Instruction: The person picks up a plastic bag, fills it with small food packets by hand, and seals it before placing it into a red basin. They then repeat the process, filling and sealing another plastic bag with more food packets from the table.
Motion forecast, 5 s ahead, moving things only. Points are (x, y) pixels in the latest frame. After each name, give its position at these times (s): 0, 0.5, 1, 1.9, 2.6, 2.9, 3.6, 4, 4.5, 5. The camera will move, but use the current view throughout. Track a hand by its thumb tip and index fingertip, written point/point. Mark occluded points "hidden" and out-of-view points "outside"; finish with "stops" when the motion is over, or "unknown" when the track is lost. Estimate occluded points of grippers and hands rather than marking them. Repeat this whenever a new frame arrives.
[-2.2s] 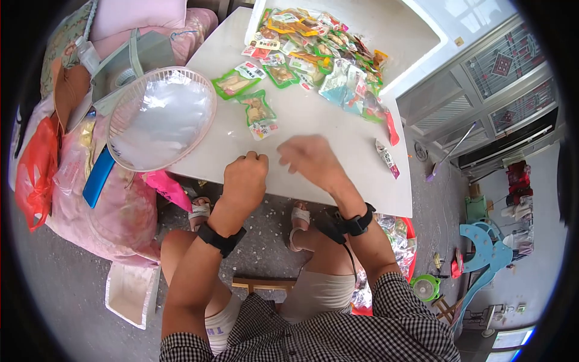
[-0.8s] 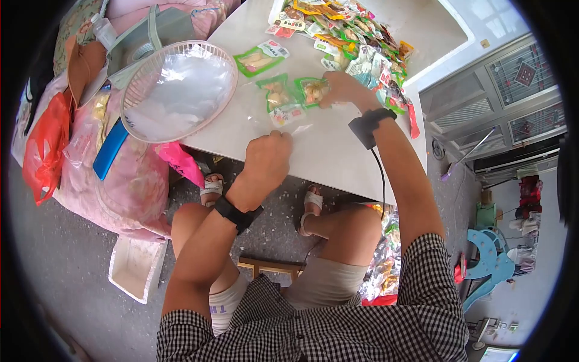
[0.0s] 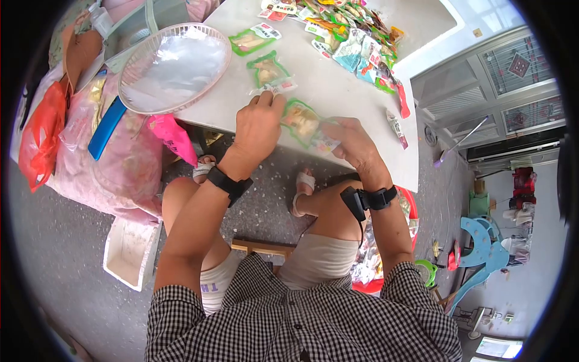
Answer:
clear zip plastic bag: (269, 81) (259, 80) (256, 78) (257, 83) (258, 83) (257, 82) (254, 80) (252, 78) (254, 82) (253, 77)
green snack packet: (270, 73) (261, 66) (262, 65) (265, 68) (266, 70) (267, 70) (264, 70) (264, 68) (252, 62) hidden
green snack packet: (308, 125) (267, 86) (246, 78) (249, 81) (249, 85) (247, 83) (244, 82) (241, 80) (236, 83) (235, 82)
green snack packet: hidden hidden hidden hidden (336, 109) (334, 109) (310, 124) (305, 109) (269, 84) (257, 69)
left hand: (272, 113)/(276, 107) (275, 117)/(280, 105) (273, 118)/(279, 107) (277, 126)/(280, 120) (271, 124)/(273, 119) (270, 123)/(271, 118) (268, 115)/(272, 108) (265, 115)/(271, 104) (269, 116)/(274, 107) (269, 110)/(271, 101)
right hand: (325, 124)/(318, 129) (288, 105)/(281, 100) (273, 94)/(268, 89) (340, 20)/(337, 18) (341, 136)/(337, 127) (347, 115)/(348, 96) (327, 124)/(322, 121) (318, 107)/(314, 104) (285, 110)/(286, 108) (280, 95)/(276, 88)

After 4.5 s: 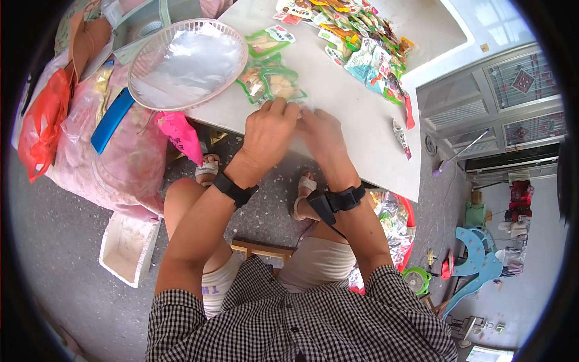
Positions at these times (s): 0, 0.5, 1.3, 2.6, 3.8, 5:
clear zip plastic bag: (271, 86) (269, 81) (299, 89) (313, 102) (311, 101) (304, 101)
green snack packet: (253, 86) (252, 84) (291, 103) (313, 111) (307, 112) hidden
green snack packet: (285, 89) (275, 73) (316, 98) (328, 118) (323, 120) (308, 117)
left hand: (284, 122)/(290, 113) (284, 116)/(288, 107) (297, 64)/(294, 58) (319, 73)/(320, 66) (291, 58)/(307, 59) (290, 52)/(288, 46)
right hand: (299, 116)/(299, 114) (296, 101)/(292, 94) (340, 69)/(336, 68) (354, 86)/(350, 81) (367, 85)/(353, 81) (355, 114)/(343, 110)

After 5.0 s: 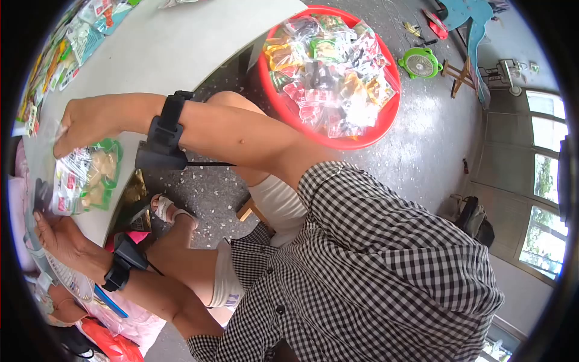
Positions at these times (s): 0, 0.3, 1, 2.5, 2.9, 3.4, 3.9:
clear zip plastic bag: (77, 174) (228, 52) (337, 56) hidden hidden hidden hidden
green snack packet: (92, 167) (241, 62) (340, 55) hidden hidden hidden hidden
clear zip plastic bag: hidden hidden hidden (68, 255) (66, 251) (33, 224) (76, 175)
left hand: (38, 209)/(37, 194) (53, 198)/(52, 177) (73, 180)/(78, 164) (72, 238)/(69, 227) (73, 236)/(70, 225) (60, 246)/(57, 226) (73, 206)/(74, 202)
right hand: (65, 158)/(71, 152) (265, 20)/(249, 27) (315, 84)/(313, 84) (74, 249)/(72, 244) (75, 248)/(74, 243) (35, 220)/(38, 218) (81, 108)/(84, 126)

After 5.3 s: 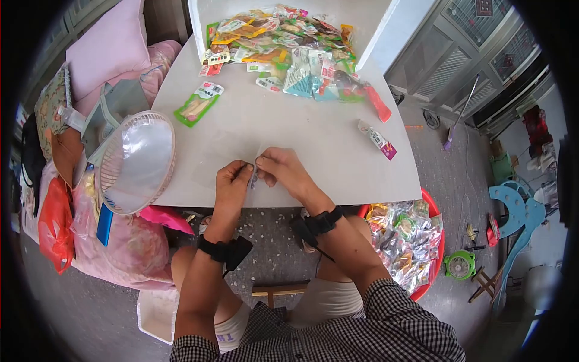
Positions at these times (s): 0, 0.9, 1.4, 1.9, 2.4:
clear zip plastic bag: (228, 158) (240, 162) (240, 151) (233, 152) (217, 152)
left hand: (251, 166)/(256, 172) (263, 182)/(259, 178) (244, 185)/(244, 176) (242, 190)/(244, 181) (230, 183)/(234, 176)
right hand: (259, 160)/(259, 168) (274, 157)/(276, 150) (275, 159)/(280, 155) (273, 155)/(275, 152) (278, 135)/(282, 125)

